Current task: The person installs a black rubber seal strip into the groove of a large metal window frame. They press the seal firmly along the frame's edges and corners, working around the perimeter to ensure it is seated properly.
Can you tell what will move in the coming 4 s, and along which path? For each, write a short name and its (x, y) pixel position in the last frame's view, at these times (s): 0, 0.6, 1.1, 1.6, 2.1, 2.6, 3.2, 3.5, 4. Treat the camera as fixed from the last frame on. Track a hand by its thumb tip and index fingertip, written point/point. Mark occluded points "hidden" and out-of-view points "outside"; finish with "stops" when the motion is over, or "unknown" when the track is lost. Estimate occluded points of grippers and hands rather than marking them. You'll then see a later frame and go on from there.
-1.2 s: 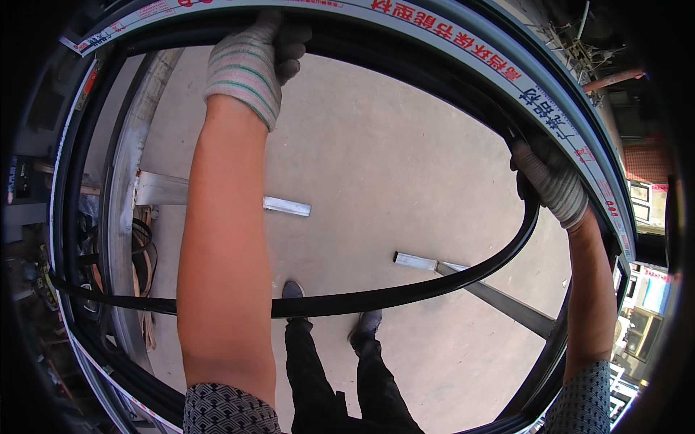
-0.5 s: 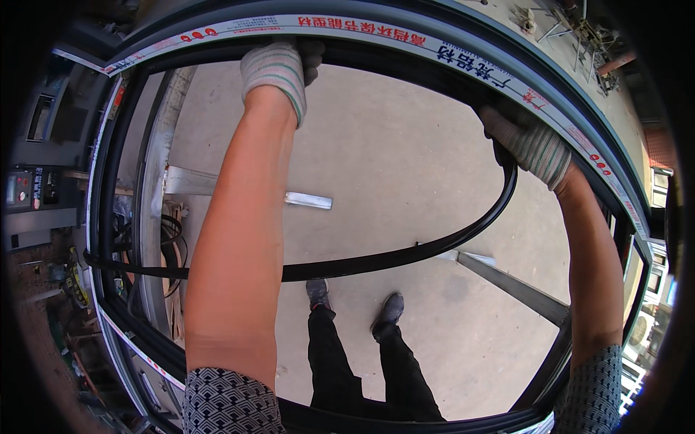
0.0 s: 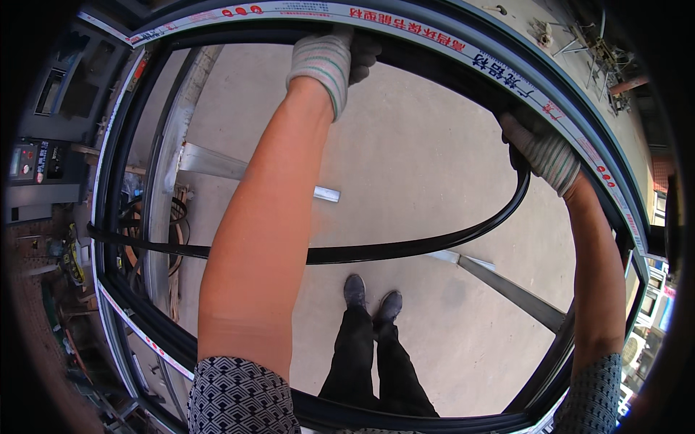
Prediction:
black rubber seal strip: (424, 245) (418, 247) (431, 246) (442, 242) (450, 241) (446, 230) (465, 235) (484, 242) (481, 229)
left hand: (358, 24)/(367, 38) (271, 20)/(279, 31) (389, 28)/(401, 55) (411, 28)/(419, 60) (465, 47)/(474, 83) (471, 61)/(468, 84) (472, 59)/(470, 87) (466, 55)/(470, 84) (459, 52)/(467, 82)
right hand: (501, 117)/(511, 138) (502, 118)/(513, 133) (503, 119)/(512, 138) (497, 120)/(510, 134) (502, 115)/(509, 135) (505, 134)/(505, 140) (539, 184)/(528, 178) (571, 195)/(570, 194) (574, 175)/(578, 165)

